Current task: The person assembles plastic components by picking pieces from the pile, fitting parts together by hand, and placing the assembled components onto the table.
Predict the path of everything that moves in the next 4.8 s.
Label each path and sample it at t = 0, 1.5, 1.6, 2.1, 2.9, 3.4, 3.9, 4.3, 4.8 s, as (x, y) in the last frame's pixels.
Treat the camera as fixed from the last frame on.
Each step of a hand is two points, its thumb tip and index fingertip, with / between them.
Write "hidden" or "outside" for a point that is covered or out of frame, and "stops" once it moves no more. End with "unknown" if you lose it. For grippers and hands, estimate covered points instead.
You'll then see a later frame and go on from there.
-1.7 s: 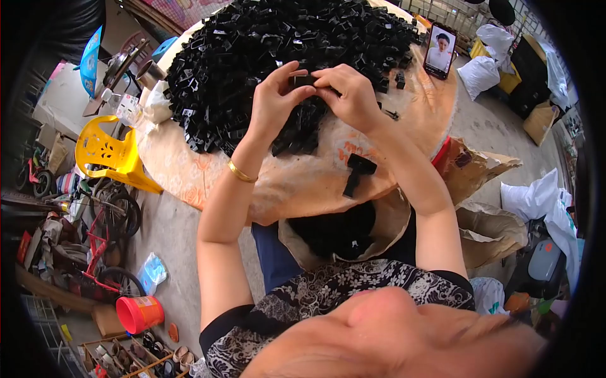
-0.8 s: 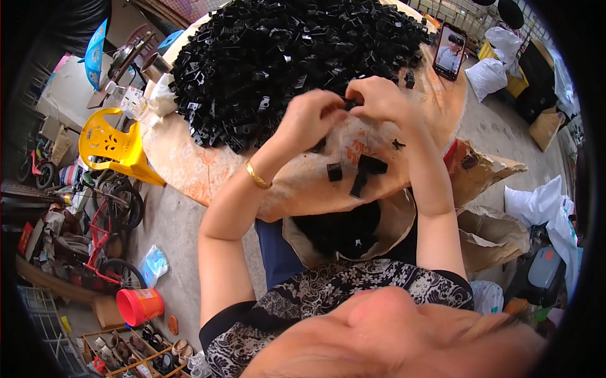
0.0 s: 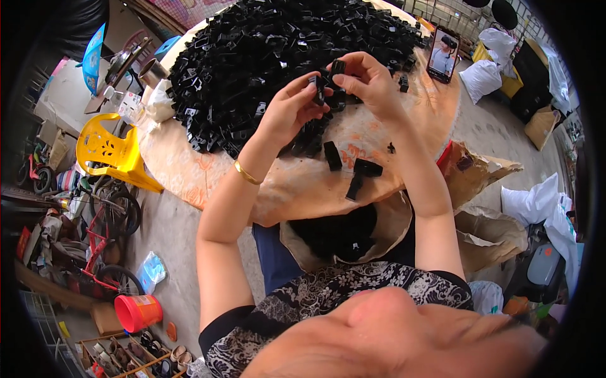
black plastic clip: (318, 90) (314, 95) (314, 94) (315, 86) (334, 112) (346, 159) stops
black plastic clip: hidden hidden hidden hidden hidden hidden (292, 90) (309, 85) (305, 99)
left hand: (314, 88)/(321, 74) (324, 102)/(316, 77) (322, 98)/(316, 76) (322, 91)/(317, 75) (337, 119)/(343, 109) (305, 91)/(294, 77) (289, 82)/(294, 73) (300, 79)/(309, 71) (300, 81)/(311, 87)
right hand: (335, 77)/(335, 61) (320, 89)/(327, 97) (323, 88)/(327, 97) (326, 81)/(324, 89) (341, 70)/(331, 75) (338, 113)/(332, 101) (337, 106)/(343, 99) (326, 86)/(323, 69) (328, 97)/(315, 87)

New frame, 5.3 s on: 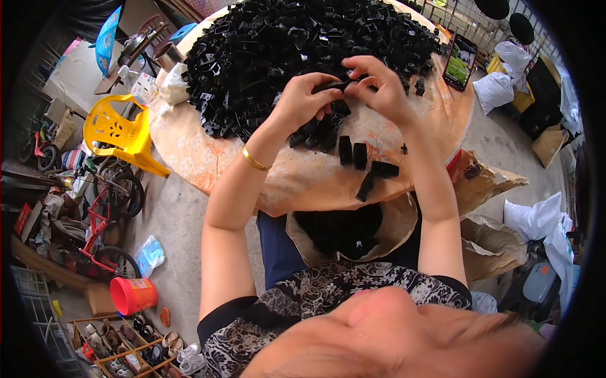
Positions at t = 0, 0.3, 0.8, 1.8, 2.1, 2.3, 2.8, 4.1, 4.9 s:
black plastic clip: (331, 88) (341, 122) (353, 177) stops
black plastic clip: hidden hidden (346, 77) (336, 98) (343, 97) (364, 149) (358, 169) stops
black plastic clip: hidden hidden hidden hidden hidden hidden (356, 90) (346, 119) (373, 170)
left hand: (338, 94)/(338, 87) (361, 167)/(373, 153) (308, 83)/(301, 69) (334, 79)/(340, 94) (349, 108)/(351, 96) (364, 160)/(373, 142) (344, 98)/(338, 83) (357, 135)/(365, 119) (327, 69)/(330, 67)
right hand: (349, 85)/(345, 67) (338, 110)/(341, 94) (341, 88)/(334, 68) (342, 98)/(328, 85) (371, 71)/(367, 51) (380, 97)/(376, 85) (365, 97)/(361, 85) (332, 121)/(319, 110) (344, 93)/(342, 76)

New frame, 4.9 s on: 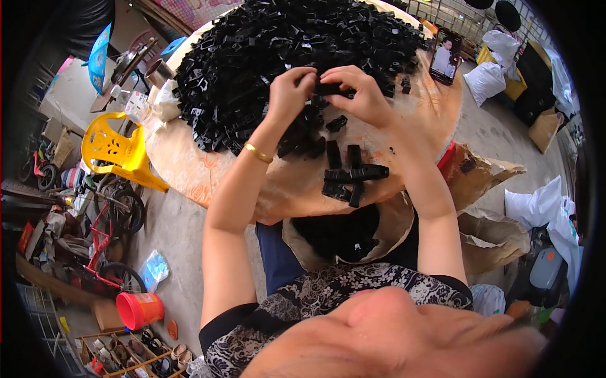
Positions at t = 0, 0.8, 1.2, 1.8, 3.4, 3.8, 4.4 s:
black plastic clip: (327, 89) (319, 81) (310, 89) (319, 94) hidden hidden hidden
black plastic clip: hidden hidden hidden hidden (318, 83) (319, 81) (338, 130)
left hand: (312, 75)/(316, 73) (319, 86)/(320, 73) (320, 84)/(315, 72) (331, 96)/(327, 82) (318, 88)/(323, 76) (320, 86)/(313, 70) (342, 141)/(351, 113)
right hand: (330, 98)/(326, 81) (329, 88)/(325, 78) (321, 98)/(318, 81) (328, 111)/(313, 85) (334, 89)/(334, 82) (328, 89)/(329, 75) (375, 56)/(381, 51)

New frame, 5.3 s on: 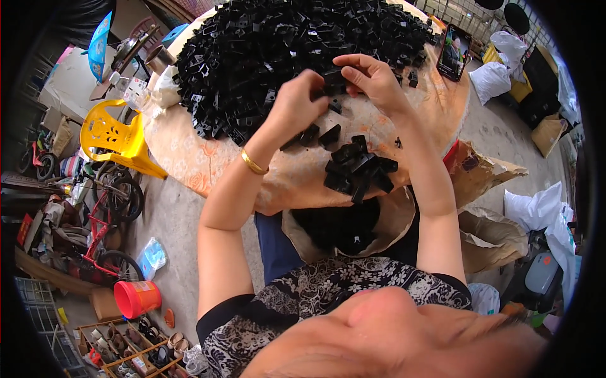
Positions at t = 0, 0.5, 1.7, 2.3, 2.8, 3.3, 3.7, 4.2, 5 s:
black plastic clip: hidden hidden hidden (336, 107) (314, 77) (319, 73) (319, 65) (324, 76) hidden
left hand: (327, 100)/(322, 87) (308, 71)/(315, 71) (326, 80)/(323, 58) (327, 112)/(338, 99) (317, 74)/(325, 70) (320, 76)/(324, 62) (318, 73)/(314, 59) (321, 73)/(317, 59) (315, 94)/(308, 82)
right hand: (344, 67)/(334, 61) (337, 72)/(328, 64) (342, 72)/(328, 75) (383, 99)/(372, 95) (350, 72)/(345, 58) (332, 81)/(326, 62) (330, 81)/(333, 70) (326, 91)/(332, 73) (352, 92)/(346, 88)

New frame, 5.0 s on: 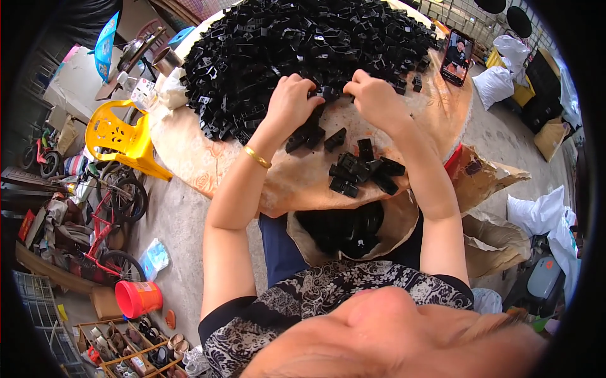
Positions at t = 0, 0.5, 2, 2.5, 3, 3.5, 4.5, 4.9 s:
black plastic clip: (317, 94) (318, 90) (336, 84) (330, 80) (364, 152) hidden hidden hidden
left hand: (321, 98)/(314, 87) (320, 95)/(315, 81) (321, 75)/(327, 68) (322, 75)/(330, 66) (357, 155)/(364, 137) (326, 112)/(317, 101) (347, 110)/(339, 102) (337, 100)/(330, 90)
right hand: (357, 97)/(351, 93) (358, 106)/(347, 98) (333, 94)/(332, 68) (333, 88)/(327, 69) (347, 68)/(341, 48) (350, 59)/(347, 44) (336, 70)/(338, 77) (345, 71)/(347, 87)

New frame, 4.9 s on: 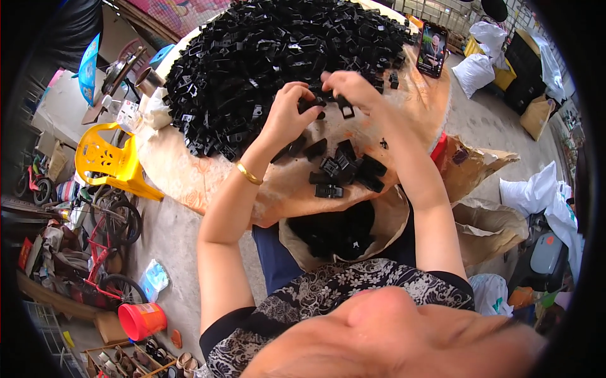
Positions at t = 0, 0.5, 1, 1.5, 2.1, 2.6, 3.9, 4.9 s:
black plastic clip: (307, 102) (290, 95) (304, 84) (306, 85) (343, 156) hidden hidden hidden
left hand: (316, 105)/(308, 97) (295, 94)/(298, 86) (302, 89)/(297, 72) (306, 90)/(297, 68) (342, 167)/(357, 139) (293, 146)/(303, 132) (304, 98)/(295, 73) (311, 100)/(308, 72)
right hand: (321, 76)/(326, 91) (345, 124)/(341, 107) (317, 91)/(312, 74) (307, 95)/(306, 75) (310, 124)/(299, 111) (314, 98)/(310, 81) (315, 102)/(308, 82) (331, 65)/(316, 71)

